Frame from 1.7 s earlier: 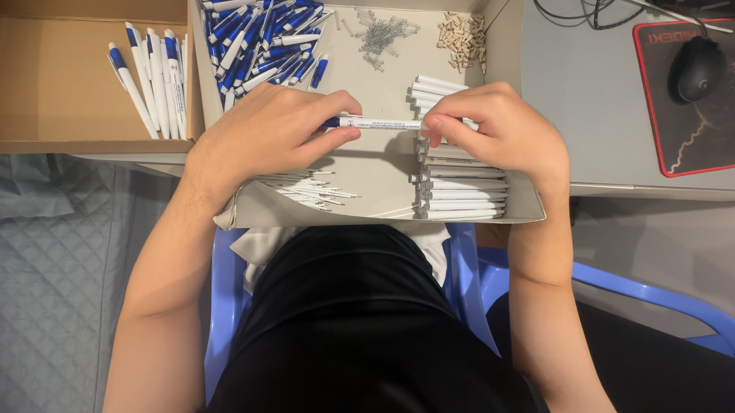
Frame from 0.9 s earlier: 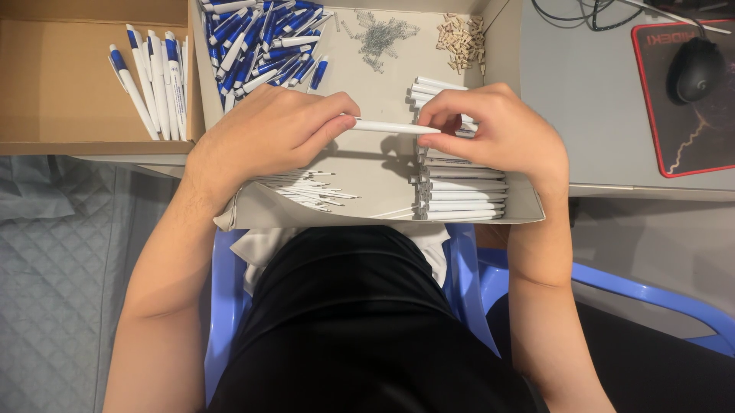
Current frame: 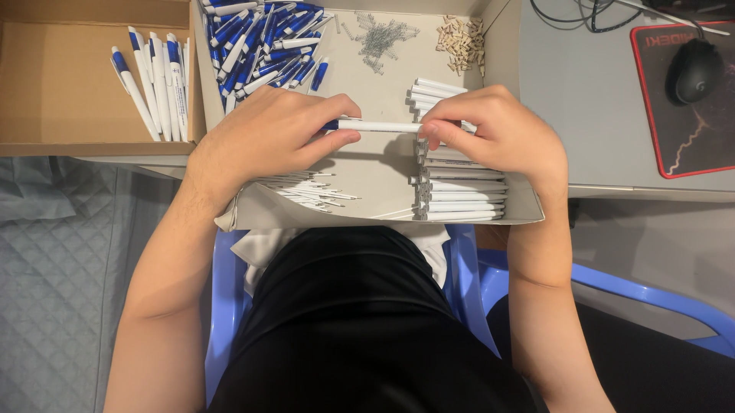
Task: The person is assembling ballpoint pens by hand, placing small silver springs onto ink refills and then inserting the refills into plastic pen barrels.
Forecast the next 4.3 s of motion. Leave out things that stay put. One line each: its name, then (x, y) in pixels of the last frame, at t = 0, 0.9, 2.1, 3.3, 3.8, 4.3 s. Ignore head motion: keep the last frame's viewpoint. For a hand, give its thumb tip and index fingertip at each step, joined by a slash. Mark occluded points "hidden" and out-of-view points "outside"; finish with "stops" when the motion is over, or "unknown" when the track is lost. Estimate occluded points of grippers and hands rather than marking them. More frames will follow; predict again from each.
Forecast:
left hand: (354, 135)/(352, 124) (352, 123)/(348, 129) (354, 128)/(350, 134) (351, 136)/(354, 125) (353, 135)/(341, 137) (359, 132)/(333, 145)
right hand: (426, 122)/(422, 144) (425, 134)/(422, 135) (423, 134)/(419, 140) (425, 124)/(433, 158) (423, 135)/(414, 130) (424, 127)/(409, 132)

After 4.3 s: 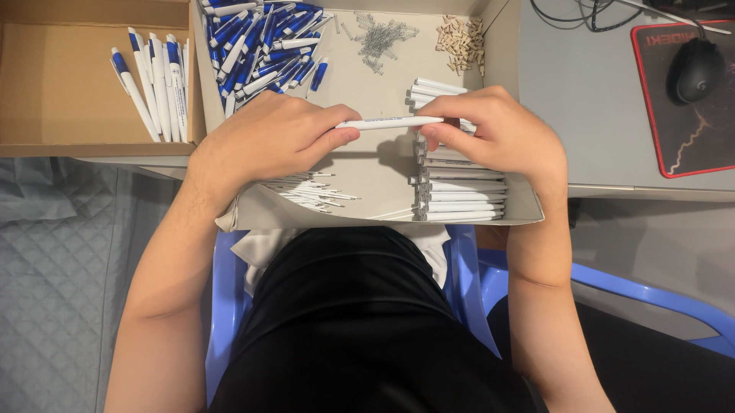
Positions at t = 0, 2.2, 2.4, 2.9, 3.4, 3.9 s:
white and blue assembled pen: (377, 123) (124, 80) (148, 79) (175, 88) stops
left hand: (359, 132)/(333, 144) (106, 10)/(122, 31) (136, 21)/(123, 47) (158, 44)/(149, 41) (231, 91)/(247, 78) (274, 157)/(271, 169)
right hand: (424, 127)/(408, 132) (422, 141)/(416, 149) (422, 140)/(416, 147) (434, 139)/(417, 151) (433, 143)/(424, 151) (436, 142)/(425, 149)

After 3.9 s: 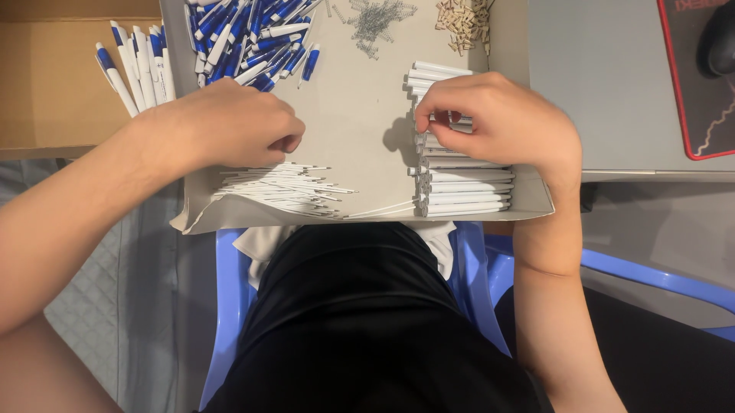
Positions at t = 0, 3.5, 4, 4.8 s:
right hand: (438, 123)/(427, 132) (435, 126)/(423, 134) (431, 125)/(425, 136) (420, 132)/(419, 125)

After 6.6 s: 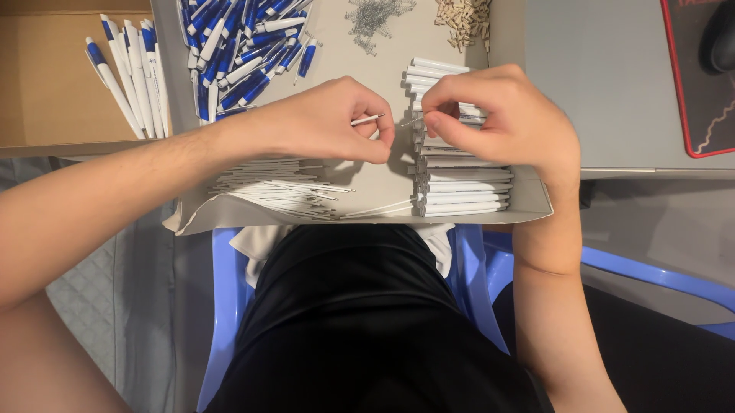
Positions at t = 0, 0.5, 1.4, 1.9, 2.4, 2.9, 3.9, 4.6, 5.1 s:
thin white ink refill: (355, 122) (369, 132) (336, 108) (293, 103) (273, 102) (266, 83) (328, 110) hidden hidden
small silver spring: (409, 120) (412, 119) (384, 96) (333, 101) (312, 99) (310, 86) hidden hidden hidden
white pen barrel: (443, 65) (443, 65) (443, 65) (443, 65) (434, 71) (418, 51) (360, 116) (367, 126) (363, 143)
left hand: (381, 155)/(378, 161) (391, 165)/(388, 168) (378, 103)/(389, 125) (318, 105)/(330, 102) (298, 102)/(294, 105) (288, 87)/(293, 83) (332, 125)/(357, 98) (278, 39)/(224, 67) (288, 58)/(282, 54)
right hand: (430, 114)/(431, 121) (428, 115)/(428, 120) (442, 88)/(442, 108) (456, 56)/(475, 75) (454, 66)/(450, 75) (426, 64)/(428, 58) (367, 120)/(362, 115) (373, 130)/(372, 116) (368, 147)/(364, 136)

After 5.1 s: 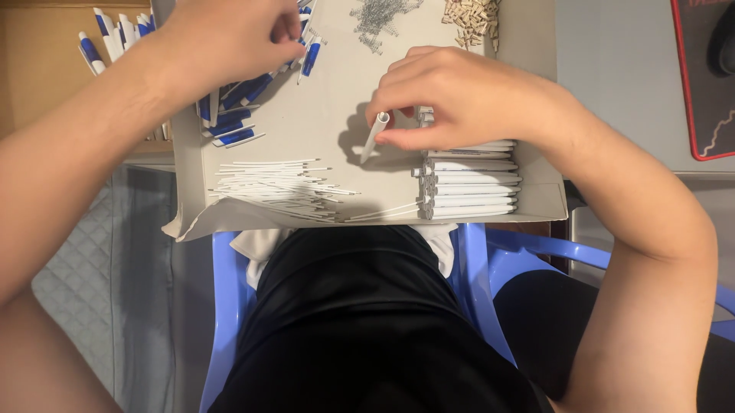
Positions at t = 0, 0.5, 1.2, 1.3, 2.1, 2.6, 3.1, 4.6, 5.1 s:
blue pen top with white clip: (310, 59) (311, 57) (307, 59) (307, 61) (323, 69) (329, 104) (316, 134) (312, 140) (315, 141)
left hand: (293, 49)/(286, 45) (313, 58)/(301, 46) (288, 51)/(316, 45) (281, 43)/(311, 38) (316, 65)/(315, 65) (346, 118)/(358, 107) (339, 142)/(361, 134) (335, 137)/(370, 127) (337, 139)/(370, 125)
right hand: (378, 141)/(374, 130) (374, 141)/(376, 134) (366, 144)/(377, 137) (366, 145)/(376, 138) (369, 143)/(373, 138) (371, 144)/(359, 135) (374, 144)/(377, 139) (457, 19)/(456, 23) (446, 12)/(456, 11)

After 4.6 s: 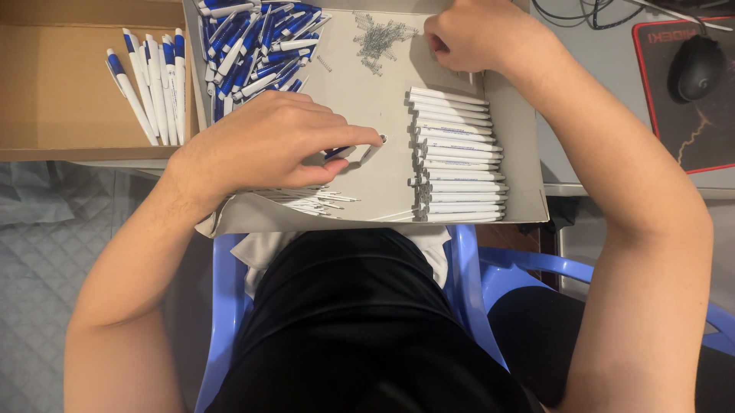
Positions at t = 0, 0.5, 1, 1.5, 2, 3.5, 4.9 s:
white pen barrel: (372, 150) (374, 150) (374, 150) (374, 149) (372, 151) (367, 153) (382, 137)
blue pen top with white clip: (336, 153) (337, 152) (336, 152) (335, 152) (335, 152) (336, 155) (347, 126)
small beige plastic click piece: hidden hidden (400, 69) (387, 136) (382, 137) hidden (364, 132)
left hand: (341, 154)/(373, 145) (343, 156)/(374, 144) (342, 156)/(375, 141) (341, 158)/(372, 145) (341, 158)/(375, 144) (351, 157)/(369, 148) (353, 132)/(363, 118)
right hand: (450, 52)/(449, 56) (440, 46)/(449, 46) (409, 69)/(400, 69) (401, 138)/(393, 135) (393, 138)/(384, 139) (377, 150)/(367, 141) (379, 145)/(365, 136)

